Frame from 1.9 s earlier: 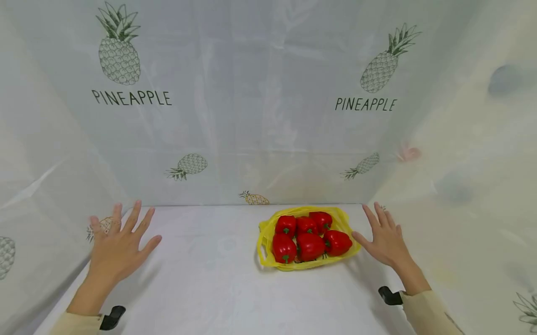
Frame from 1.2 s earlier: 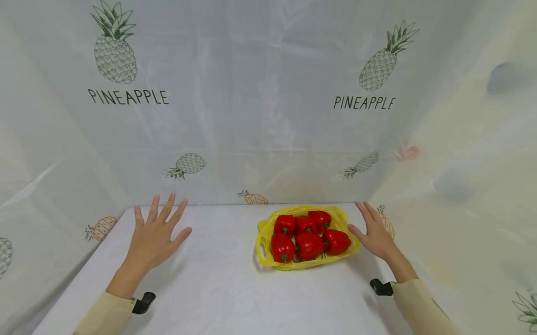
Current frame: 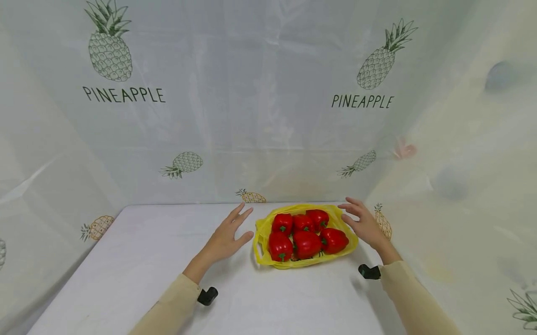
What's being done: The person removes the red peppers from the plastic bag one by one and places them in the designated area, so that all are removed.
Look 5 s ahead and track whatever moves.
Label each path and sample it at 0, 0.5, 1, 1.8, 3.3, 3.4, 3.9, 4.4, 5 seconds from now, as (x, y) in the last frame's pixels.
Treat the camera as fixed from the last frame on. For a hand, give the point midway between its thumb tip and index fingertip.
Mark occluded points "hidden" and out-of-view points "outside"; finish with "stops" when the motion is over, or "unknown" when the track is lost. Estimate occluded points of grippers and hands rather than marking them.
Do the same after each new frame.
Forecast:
left hand: (253, 223) (270, 234) (273, 233) (284, 237) (288, 247) (288, 247) (288, 248) (288, 247) (284, 239)
right hand: (344, 215) (341, 218) (341, 220) (342, 221) (345, 221) (344, 223) stops

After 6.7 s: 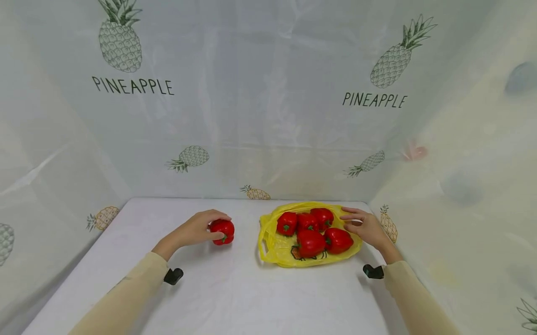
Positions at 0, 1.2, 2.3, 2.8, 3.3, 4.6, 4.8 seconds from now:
left hand: (226, 231) (219, 232) (217, 231) (216, 230) (219, 224) (270, 229) (277, 230)

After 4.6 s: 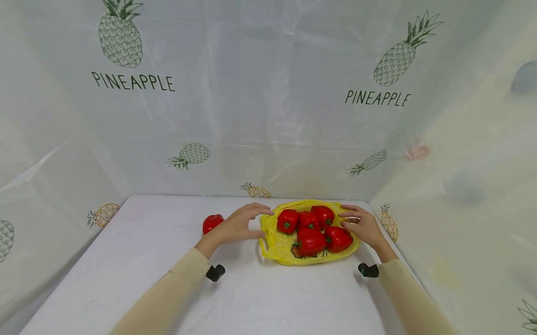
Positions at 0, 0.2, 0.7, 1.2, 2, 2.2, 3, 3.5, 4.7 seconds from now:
red bell pepper: (311, 242) (311, 242) (311, 242) (311, 242) (311, 243) (310, 245) (305, 248) (293, 238) (226, 207)
left hand: (270, 227) (278, 228) (297, 236) (311, 242) (315, 250) (315, 250) (312, 251) (302, 240) (230, 207)

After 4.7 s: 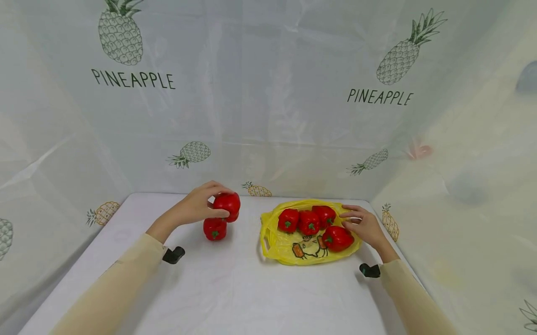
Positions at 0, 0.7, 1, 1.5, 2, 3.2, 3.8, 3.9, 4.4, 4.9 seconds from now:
red bell pepper: (227, 207) (197, 208) (190, 211) (184, 217) (185, 224) stops
left hand: (230, 206) (197, 207) (191, 209) (185, 216) (186, 222) (186, 225) (187, 222) (188, 220) (218, 215) (266, 226)

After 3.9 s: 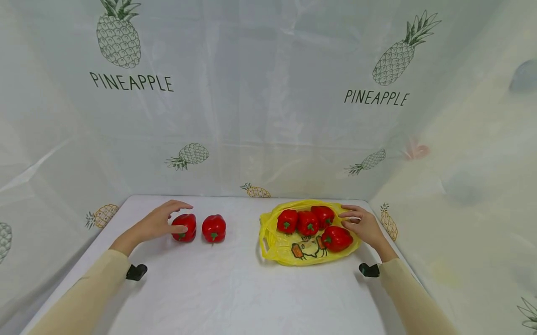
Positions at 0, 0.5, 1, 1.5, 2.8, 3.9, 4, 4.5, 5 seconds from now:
red bell pepper: (337, 239) (337, 239) (337, 239) (337, 239) (337, 239) (331, 245) (329, 246) (314, 238) (281, 224)
left hand: (187, 221) (217, 216) (265, 226) (294, 237) (340, 246) (337, 249) (335, 249) (318, 240) (281, 225)

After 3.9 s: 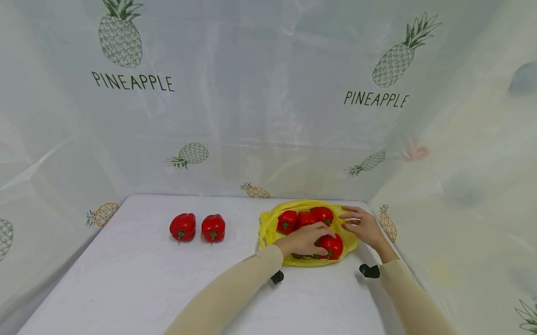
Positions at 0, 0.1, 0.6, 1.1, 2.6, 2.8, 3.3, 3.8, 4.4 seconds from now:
red bell pepper: (331, 246) (329, 246) (313, 238) (280, 224) (173, 207) (165, 207) (156, 211) (153, 221) (152, 226)
left hand: (336, 250) (334, 249) (317, 240) (281, 225) (169, 207) (160, 208) (150, 211) (148, 220) (148, 226)

